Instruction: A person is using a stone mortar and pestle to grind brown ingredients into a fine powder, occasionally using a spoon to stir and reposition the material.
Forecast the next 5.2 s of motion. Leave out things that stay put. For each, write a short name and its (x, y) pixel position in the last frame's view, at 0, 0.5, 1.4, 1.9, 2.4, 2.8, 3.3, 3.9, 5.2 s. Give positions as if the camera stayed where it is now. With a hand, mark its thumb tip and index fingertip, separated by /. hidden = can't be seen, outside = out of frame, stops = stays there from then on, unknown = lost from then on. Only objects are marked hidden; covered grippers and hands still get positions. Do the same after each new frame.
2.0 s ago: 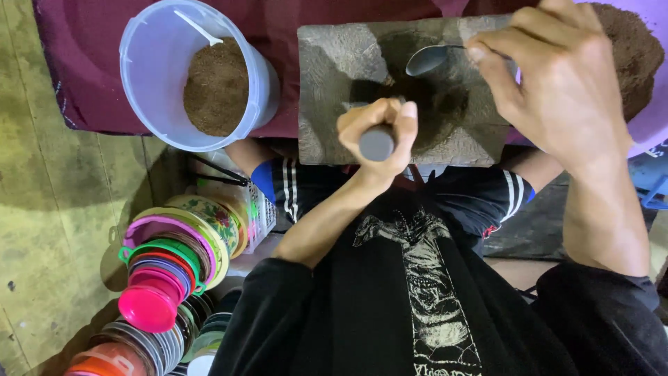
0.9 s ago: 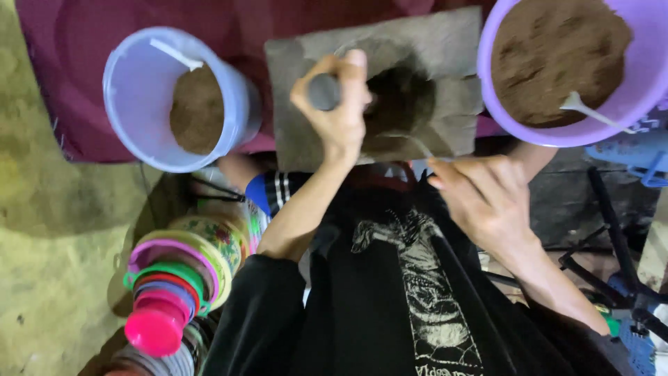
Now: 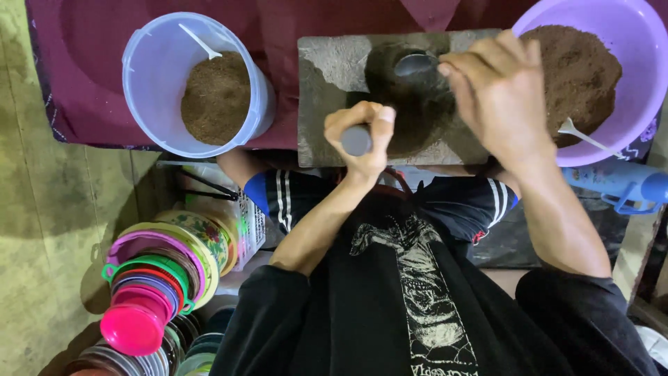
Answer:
grey stone pestle: (362, 133) (361, 124) (365, 139) (336, 140) (373, 93) (360, 124) (359, 126) (364, 115) (360, 119)
metal spoon: (436, 63) (424, 131) (437, 65) (410, 120) (447, 133) (408, 86) (431, 64) (444, 126) (409, 81)
left hand: (390, 117)/(382, 139) (368, 110)/(363, 148) (394, 119)/(386, 143) (340, 142)/(338, 184) (398, 78)/(396, 95) (344, 135)/(342, 148) (384, 108)/(371, 134) (379, 96)/(373, 132) (362, 113)/(360, 130)
right hand: (445, 65)/(446, 61) (434, 154)/(430, 143) (453, 68)/(450, 64) (417, 129)/(418, 130) (461, 157)/(462, 143) (417, 86)/(416, 81) (443, 76)/(442, 65) (463, 149)/(459, 144) (415, 88)/(415, 83)

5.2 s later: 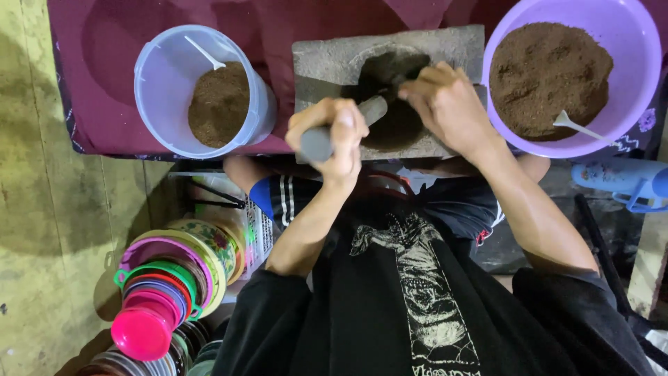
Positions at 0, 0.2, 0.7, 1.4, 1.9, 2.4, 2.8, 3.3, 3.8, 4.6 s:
grey stone pestle: (350, 122) (336, 121) (352, 86) (354, 126) (325, 125) (345, 82) (339, 119) (357, 124) (357, 106) (360, 124)
metal spoon: (402, 87) (401, 121) (418, 139) (425, 60) (399, 125) (423, 135) (410, 79) (413, 73) (429, 130) (414, 82)
left hand: (350, 116)/(350, 132) (321, 121)/(319, 144) (372, 62)/(375, 85) (375, 103)/(366, 129) (329, 118)/(328, 158) (366, 56)/(367, 79) (331, 126)/(330, 147) (378, 108)/(379, 124) (371, 85)/(367, 119) (358, 128)/(361, 142)
right hand: (408, 92)/(408, 88) (407, 131)/(404, 118) (428, 151)/(426, 136) (439, 68)/(438, 61) (407, 138)/(408, 133) (438, 154)/(435, 139) (414, 82)/(414, 78) (417, 85)/(419, 78) (443, 153)/(439, 147) (418, 82)/(421, 73)

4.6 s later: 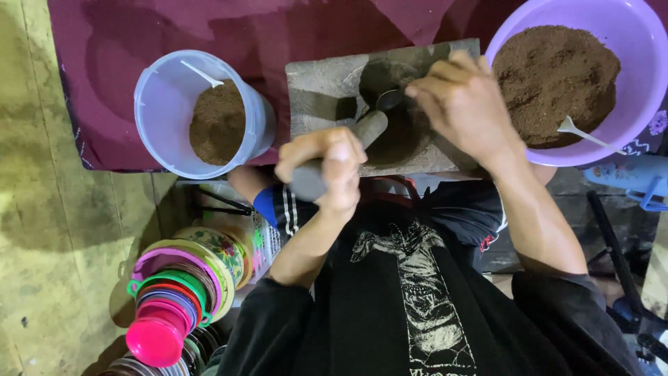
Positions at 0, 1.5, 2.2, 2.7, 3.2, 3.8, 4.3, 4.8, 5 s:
grey stone pestle: (348, 144) (345, 114) (349, 131) (327, 129) (346, 110) (351, 139) (323, 131) (351, 105) (343, 109)
metal spoon: (407, 92) (397, 126) (414, 75) (401, 143) (408, 149) (424, 69) (400, 109) (429, 130) (399, 125)
left hand: (346, 148)/(350, 161) (337, 95)/(341, 120) (362, 114)/(363, 136) (311, 130)/(316, 154) (350, 80)/(358, 110) (370, 113)/(362, 139) (307, 142)/(303, 154) (369, 77)/(370, 114) (338, 83)/(349, 118)
right hand: (411, 92)/(413, 83) (406, 132)/(406, 121) (420, 87)/(423, 80) (413, 162)/(407, 153) (414, 153)/(414, 152) (445, 72)/(442, 63) (410, 121)/(406, 111) (438, 151)/(433, 143) (407, 130)/(407, 132)

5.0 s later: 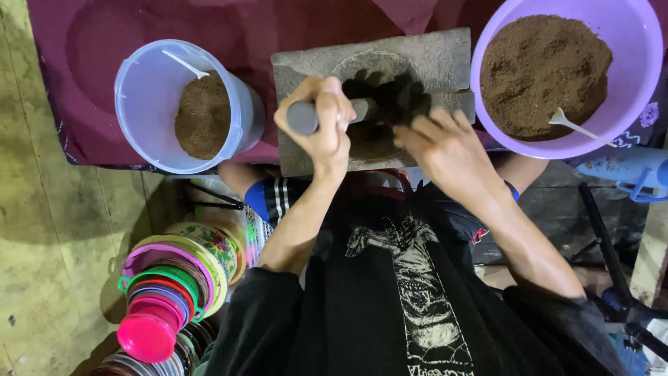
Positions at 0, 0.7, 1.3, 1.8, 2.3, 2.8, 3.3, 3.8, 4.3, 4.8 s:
grey stone pestle: (336, 113) (338, 137) (341, 111) (330, 114) (350, 122) (310, 142) (359, 92) (330, 135) (342, 136) (333, 126)
metal spoon: (395, 127) (404, 74) (415, 140) (393, 99) (424, 62) (394, 125) (424, 139) (400, 81) (399, 81) (432, 123)
left hand: (331, 86)/(342, 122) (351, 118)/(351, 148) (358, 83)/(358, 120) (318, 95)/(325, 123) (373, 96)/(365, 128) (276, 148)/(300, 176) (390, 62)/(386, 90) (319, 146)/(328, 159) (348, 124)/(351, 138) (341, 114)/(345, 122)
right hand: (402, 133)/(402, 134) (409, 85)/(413, 86) (428, 158)/(422, 151) (399, 101)/(401, 98) (435, 74)/(432, 66) (402, 136)/(400, 130) (436, 154)/(432, 139) (410, 82)/(407, 72) (405, 89)/(406, 74) (447, 148)/(441, 126)

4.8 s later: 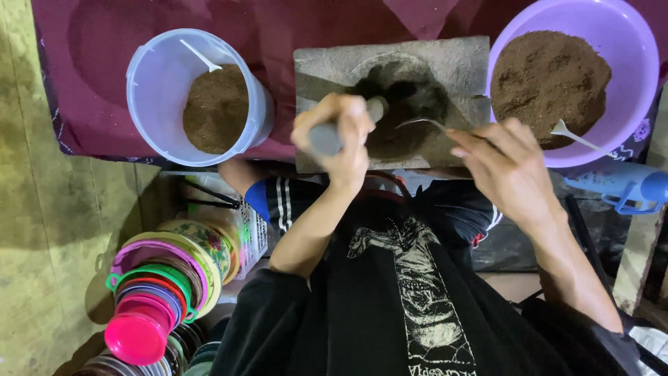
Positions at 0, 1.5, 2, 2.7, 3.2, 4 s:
grey stone pestle: (350, 123) (316, 136) (317, 130) (323, 130) (326, 127) (325, 133)
metal spoon: (440, 126) (422, 113) (420, 111) (425, 101) (412, 109) (424, 108)
left hand: (359, 111)/(361, 120) (223, 153)/(256, 170) (230, 175)/(264, 178) stops
right hand: (455, 152)/(450, 130) (429, 120)/(432, 127) (424, 112)/(432, 127) (431, 101)/(443, 108) (421, 107)/(433, 117) (432, 104)/(441, 113)

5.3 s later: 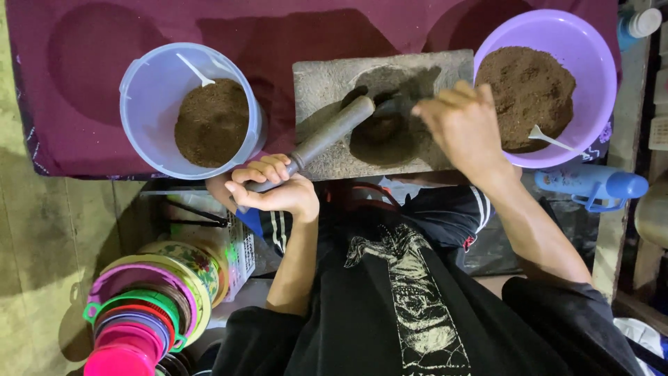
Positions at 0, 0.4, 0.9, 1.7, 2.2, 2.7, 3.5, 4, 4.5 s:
metal spoon: (411, 110) (405, 107) (403, 116) (403, 117) (412, 107) (407, 119) (408, 138) (406, 124) (404, 148)
left hand: (223, 186)/(258, 185) (222, 186)/(258, 184) (222, 188)/(258, 185) (226, 187)/(262, 184) (226, 190)/(262, 186) (228, 192)/(264, 188) (223, 192)/(258, 188) (216, 199)/(254, 193) (225, 210)/(258, 192)
right hand: (415, 109)/(422, 112) (413, 112)/(409, 115) (413, 113)/(410, 115) (411, 113)/(419, 125) (421, 108)/(429, 117) (425, 122)/(429, 135) (426, 138)/(430, 150) (420, 121)/(430, 134) (426, 135)/(439, 148)

